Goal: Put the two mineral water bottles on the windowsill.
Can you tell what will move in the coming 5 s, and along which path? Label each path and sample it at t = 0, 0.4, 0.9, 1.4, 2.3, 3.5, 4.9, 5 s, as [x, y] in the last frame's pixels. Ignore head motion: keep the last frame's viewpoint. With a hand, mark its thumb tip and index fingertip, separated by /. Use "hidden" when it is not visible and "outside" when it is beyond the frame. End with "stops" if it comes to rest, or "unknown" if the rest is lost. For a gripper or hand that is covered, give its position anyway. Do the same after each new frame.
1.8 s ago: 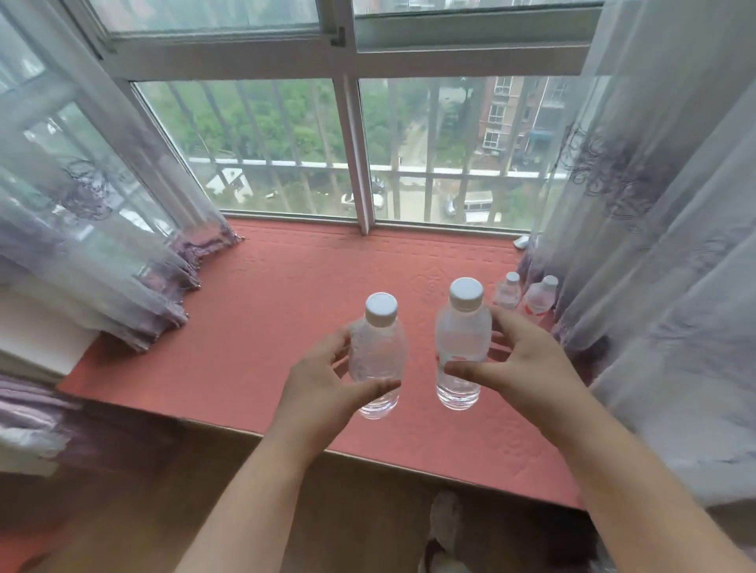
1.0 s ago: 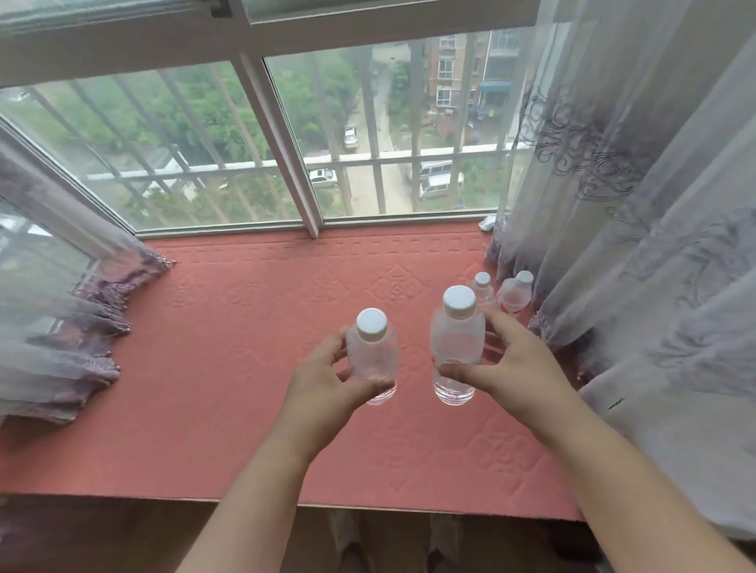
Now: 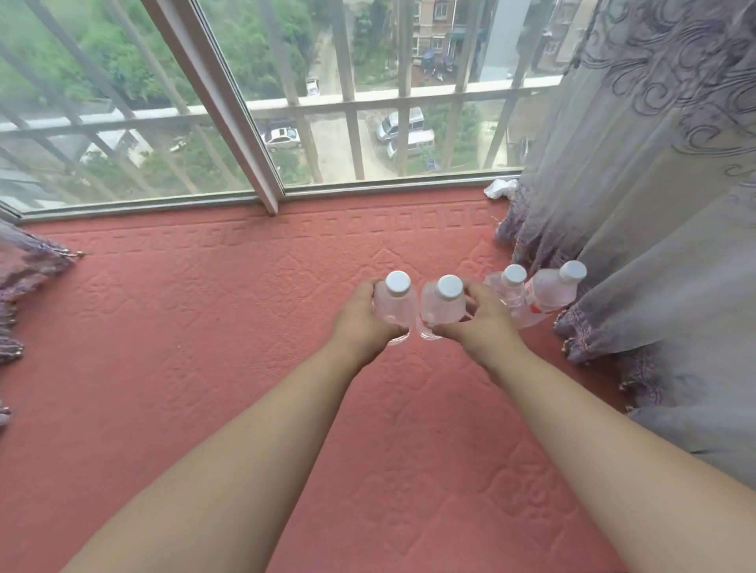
clear water bottle with white cap: [395, 307] [402, 299] [396, 301] [399, 304] [431, 306] [422, 306] stops
clear water bottle with white cap: [442, 307] [439, 306] [436, 308] [437, 306] [468, 306] [463, 303] stops
left hand: [405, 331]/[390, 286] [418, 317]/[399, 283] [405, 324]/[392, 277] [406, 321]/[397, 278] [438, 323]/[427, 279] [437, 322]/[402, 268] unknown
right hand: [433, 334]/[440, 289] [427, 325]/[435, 288] [412, 331]/[451, 301] [418, 319]/[446, 301] [449, 321]/[482, 312] [485, 328]/[511, 315] unknown

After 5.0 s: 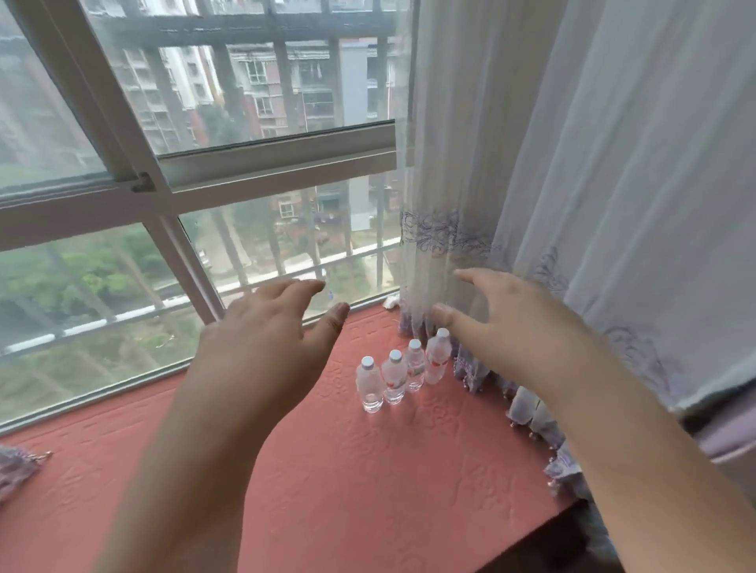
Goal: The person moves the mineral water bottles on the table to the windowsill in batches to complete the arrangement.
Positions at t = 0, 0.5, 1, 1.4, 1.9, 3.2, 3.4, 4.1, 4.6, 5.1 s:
left hand: [343, 298]/[325, 273] [561, 400]/[543, 358] outside outside unknown
right hand: [435, 300]/[455, 266] [672, 471]/[715, 435] outside unknown

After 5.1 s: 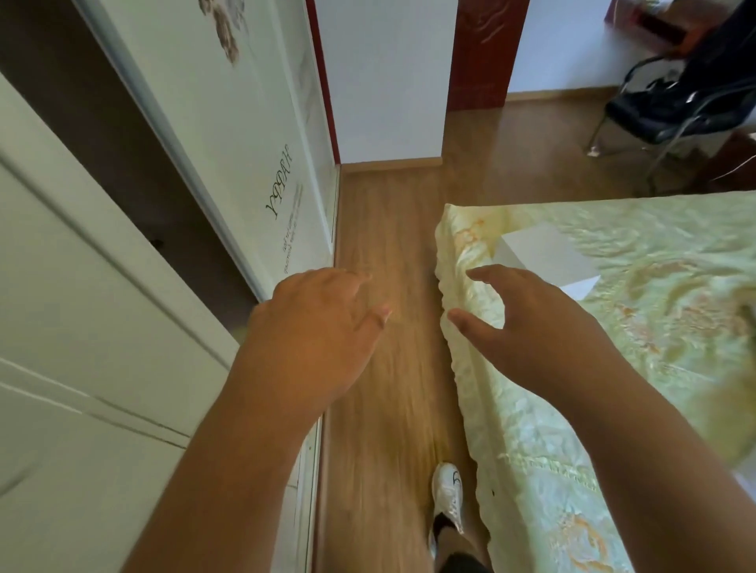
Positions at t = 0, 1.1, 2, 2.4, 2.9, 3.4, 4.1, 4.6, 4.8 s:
left hand: [390, 299]/[367, 262] [416, 97]/[400, 93] [387, 25]/[377, 24] [410, 6]/[399, 6] [418, 15]/[410, 17] outside outside outside outside
right hand: [445, 306]/[467, 264] [450, 100]/[464, 87] [409, 31]/[422, 22] [430, 6]/outside [441, 2]/outside outside outside outside outside

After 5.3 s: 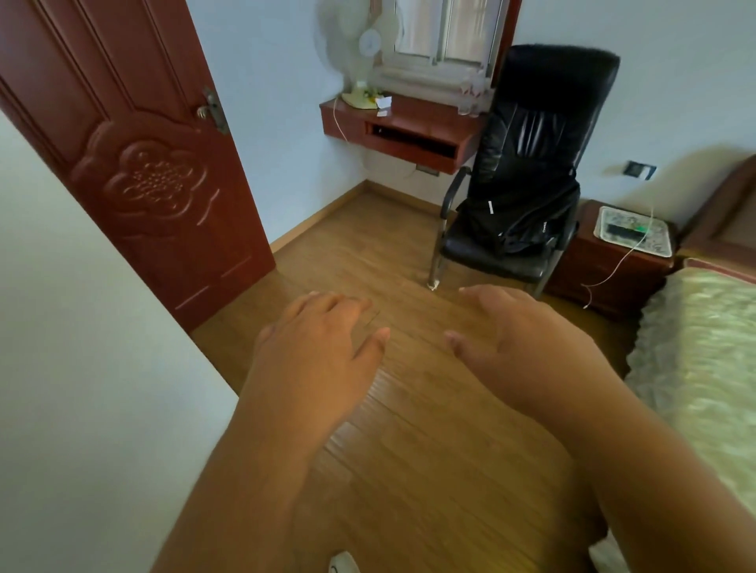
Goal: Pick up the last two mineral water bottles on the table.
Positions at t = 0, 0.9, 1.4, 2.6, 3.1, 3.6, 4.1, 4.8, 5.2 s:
left hand: [389, 321]/[373, 288] [400, 177]/[386, 167] [410, 138]/[397, 133] [377, 82]/[371, 80] [385, 57]/[377, 56] [392, 47]/[387, 45] [398, 44]/[398, 44] [434, 45]/[433, 45] [451, 55]/[452, 54]
right hand: [438, 330]/[457, 274] [430, 182]/[443, 161] [435, 137]/[442, 124] [394, 85]/[403, 78] [402, 57]/[407, 51] [408, 48]/[416, 42] [412, 49]/[422, 46] [450, 47]/[458, 47] [464, 65]/[475, 65]

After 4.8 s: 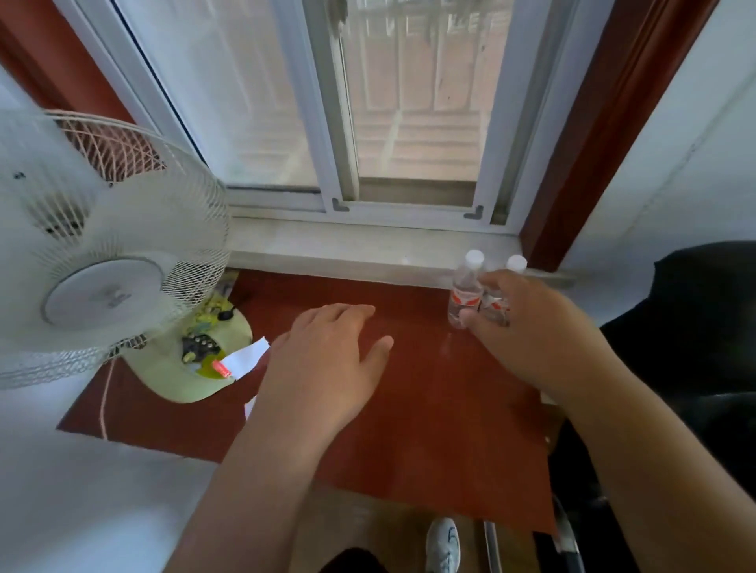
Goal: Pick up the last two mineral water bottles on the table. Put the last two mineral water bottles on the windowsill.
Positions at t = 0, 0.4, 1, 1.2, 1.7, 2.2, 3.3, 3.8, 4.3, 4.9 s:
water bottle with red label: [465, 291] [465, 291] [467, 290] [468, 291] [447, 316] [403, 367] [451, 255] [485, 223] [568, 348] hidden
water bottle with red label: [502, 295] [502, 295] [503, 294] [500, 299] [488, 332] [457, 370] [559, 254] [614, 264] [710, 505] hidden
left hand: [388, 330]/[373, 296] [438, 284]/[427, 255] [471, 299]/[459, 258] [473, 300]/[465, 257] [460, 320]/[450, 288] [409, 380]/[404, 341] [478, 274]/[454, 201] [498, 251]/[502, 163] [553, 413]/[611, 314] unknown
right hand: [459, 310]/[474, 276] [492, 297]/[517, 274] [491, 309]/[516, 268] [490, 308]/[511, 273] [483, 340]/[500, 302] [452, 387]/[464, 341] [545, 266]/[587, 202] [576, 278]/[656, 203] [630, 511]/outside unknown

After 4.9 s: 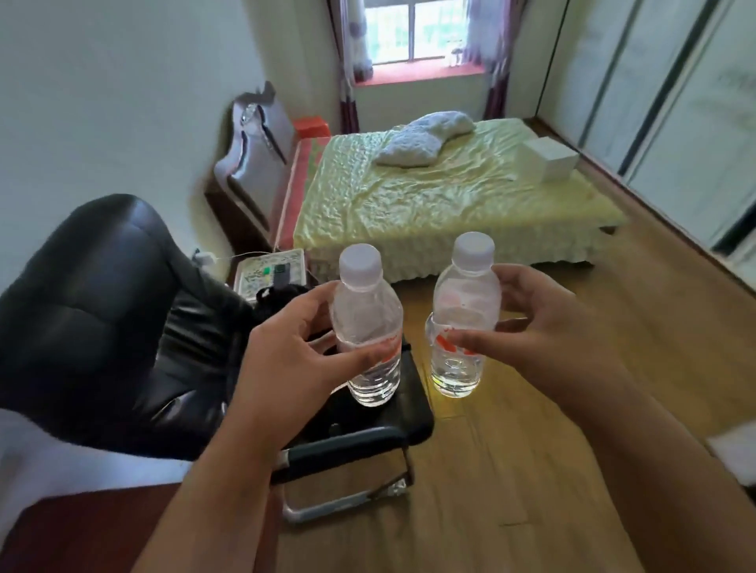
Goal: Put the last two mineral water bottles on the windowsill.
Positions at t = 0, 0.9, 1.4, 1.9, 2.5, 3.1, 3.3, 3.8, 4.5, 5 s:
water bottle with red label: [367, 326] [670, 252] [672, 179] [689, 165] outside outside [750, 84] outside outside outside
water bottle with red label: [463, 317] outside outside outside outside outside outside outside outside outside
left hand: [390, 357]/[357, 292] [689, 279]/[676, 223] [684, 196]/[684, 160] [700, 176]/[698, 149] outside outside [754, 94]/outside outside outside outside
right hand: [446, 346]/[471, 277] outside [730, 207]/outside [739, 186]/outside outside outside outside outside outside outside

